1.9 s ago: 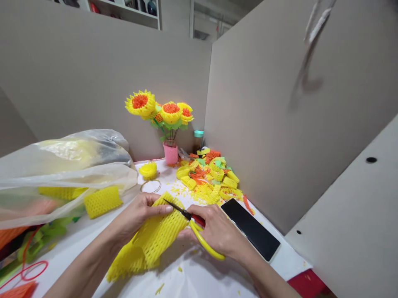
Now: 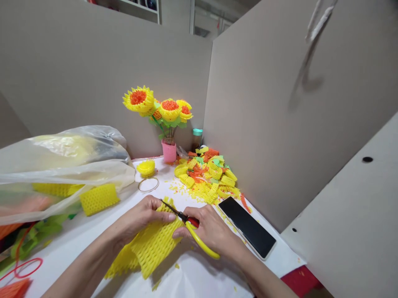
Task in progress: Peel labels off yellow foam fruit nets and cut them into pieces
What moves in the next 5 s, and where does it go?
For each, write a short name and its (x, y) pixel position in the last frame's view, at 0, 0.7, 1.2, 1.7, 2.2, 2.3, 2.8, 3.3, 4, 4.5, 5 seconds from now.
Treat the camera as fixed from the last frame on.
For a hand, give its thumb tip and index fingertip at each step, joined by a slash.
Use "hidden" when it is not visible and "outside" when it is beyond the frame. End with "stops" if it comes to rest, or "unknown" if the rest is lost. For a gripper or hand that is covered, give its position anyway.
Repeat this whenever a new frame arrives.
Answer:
scissors with red and yellow handles: (190, 223) (197, 207) (192, 211) (197, 218) stops
yellow foam net sleeve: (155, 238) (156, 222) (125, 210) (98, 196) (118, 206) (131, 215) (148, 215) (142, 245) (133, 232) (140, 221) (146, 214)
left hand: (176, 212)/(174, 217) (168, 208)/(168, 206) (136, 179)/(138, 178) (94, 162)/(107, 157) (124, 175)/(132, 163) (142, 182)/(146, 170) (120, 211)/(123, 207) (137, 229)/(140, 219) (121, 228)/(119, 212) (106, 216)/(127, 196) (134, 231)/(132, 205)
right hand: (169, 233)/(191, 230) (184, 206)/(191, 208) (194, 214)/(198, 206) (173, 237)/(170, 223) (172, 215)/(161, 192) (159, 221)/(138, 208) (149, 209)/(149, 207) (144, 241)/(149, 237) (143, 233)/(143, 218) (150, 219)/(153, 203) (155, 212)/(155, 200)

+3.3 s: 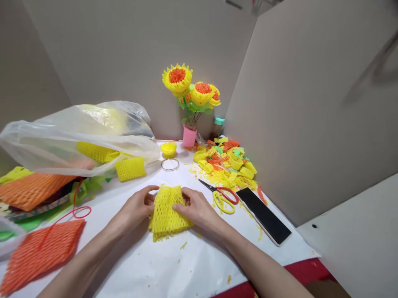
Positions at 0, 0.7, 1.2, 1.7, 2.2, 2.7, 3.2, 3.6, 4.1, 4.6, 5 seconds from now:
yellow foam net sleeve: (169, 211) (171, 197) (177, 189) (181, 185) (181, 185) (180, 188) (183, 187) (182, 188) (177, 190) (163, 185) (169, 190)
left hand: (164, 198)/(164, 191) (164, 191)/(159, 179) (153, 179)/(164, 167) (172, 196)/(168, 175) (171, 193)/(163, 182) (174, 197)/(175, 188) (177, 204)/(181, 207) (177, 201)/(182, 196) (168, 196)/(164, 182) (162, 184)/(158, 180) (166, 188)/(165, 181)
right hand: (174, 208)/(178, 205) (178, 200)/(179, 188) (186, 189)/(187, 176) (191, 184)/(186, 175) (192, 183)/(189, 173) (189, 185)/(185, 177) (189, 186)/(187, 175) (188, 186)/(189, 180) (183, 198)/(185, 191) (184, 190)/(184, 176) (190, 187)/(192, 171)

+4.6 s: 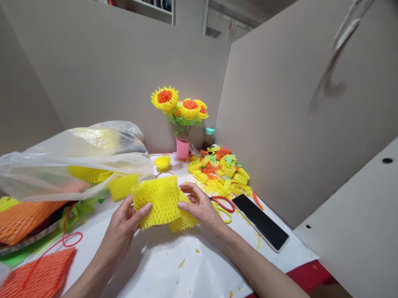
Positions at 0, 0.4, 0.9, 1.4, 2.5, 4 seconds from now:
yellow foam net sleeve: (157, 201) (164, 206) (165, 203) (177, 208) (179, 200) (166, 223)
left hand: (155, 201)/(151, 196) (159, 204)/(159, 197) (164, 210)/(161, 202) (176, 225)/(169, 204) (170, 214)/(166, 206) (161, 227)/(166, 213)
right hand: (178, 204)/(178, 190) (185, 200)/(186, 183) (178, 211)/(179, 180) (185, 199)/(183, 189) (186, 194)/(186, 180) (169, 224)/(174, 197)

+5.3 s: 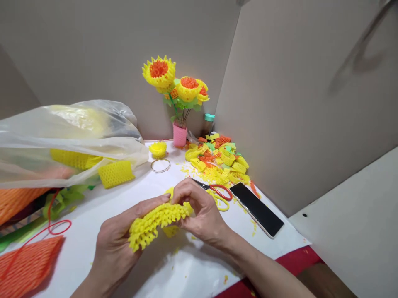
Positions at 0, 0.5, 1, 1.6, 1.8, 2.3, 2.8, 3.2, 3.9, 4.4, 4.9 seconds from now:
scissors with red and yellow handles: (217, 194) (217, 194) (210, 191) (213, 188) (213, 188) (213, 188) (213, 188) (209, 192) (209, 182) (209, 213) (210, 221)
yellow foam net sleeve: (159, 222) (160, 227) (162, 226) (165, 228) (165, 226) (166, 228) (165, 227) (155, 225) (154, 228) (151, 231) (155, 231)
left hand: (161, 219)/(167, 204) (165, 229)/(167, 206) (165, 225)/(171, 209) (173, 214)/(171, 214) (175, 221)/(171, 209) (175, 215)/(174, 209) (175, 219)/(175, 208) (169, 219)/(168, 206) (170, 221)/(171, 208) (167, 209)/(168, 214) (169, 221)/(167, 218)
right hand: (161, 225)/(175, 210) (151, 259)/(153, 202) (214, 194)/(211, 194) (190, 216)/(194, 218) (179, 219)/(185, 219) (183, 218)/(180, 201) (185, 216)/(183, 200) (217, 197)/(213, 196) (208, 192)/(204, 171) (212, 254)/(194, 205) (213, 260)/(194, 215)

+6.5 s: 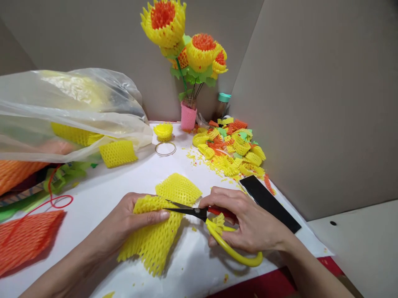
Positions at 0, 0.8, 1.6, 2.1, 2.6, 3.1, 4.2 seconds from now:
scissors with red and yellow handles: (214, 222) (213, 224) (212, 228) (208, 230) (203, 230) (199, 228) (197, 229)
yellow foam net sleeve: (150, 232) (152, 238) (152, 248) (153, 248) (156, 249) (158, 250) (159, 254)
left hand: (174, 216)/(169, 219) (173, 219)/(168, 225) (177, 226)/(176, 229) (176, 229)/(177, 224) (178, 232)/(182, 224) (180, 227)/(184, 222) (187, 232)/(190, 221)
right hand: (206, 242)/(198, 210) (208, 234)/(197, 214) (212, 227)/(195, 219) (206, 248)/(194, 218) (203, 243)/(189, 219) (198, 239)/(187, 220) (195, 245)/(186, 219)

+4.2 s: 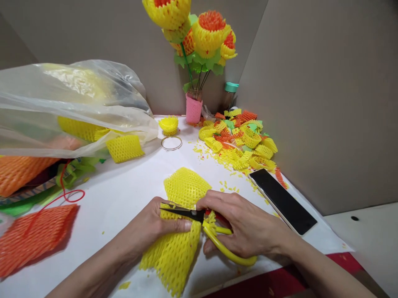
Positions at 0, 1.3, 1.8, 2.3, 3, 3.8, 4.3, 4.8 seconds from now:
scissors with red and yellow handles: (210, 223) (214, 226) (213, 222) (228, 165) (221, 168) (191, 176) (185, 152) (168, 135)
yellow foam net sleeve: (172, 248) (173, 250) (172, 248) (135, 182) (71, 196) stops
yellow foam net piece: (186, 187) (186, 187) (186, 187) (186, 187) (186, 190) (142, 173) stops
left hand: (200, 227)/(202, 216) (202, 234)/(207, 219) (199, 235)/(201, 227) (144, 160)/(142, 156) (181, 204)/(186, 184) (195, 161)/(195, 154) (191, 129)/(187, 125) (165, 107)/(164, 108)
right hand: (207, 239)/(197, 213) (204, 259)/(199, 217) (200, 237)/(196, 216) (235, 172)/(227, 158) (220, 175)/(219, 163) (189, 181)/(182, 172) (204, 195)/(199, 182) (206, 190)/(200, 175)

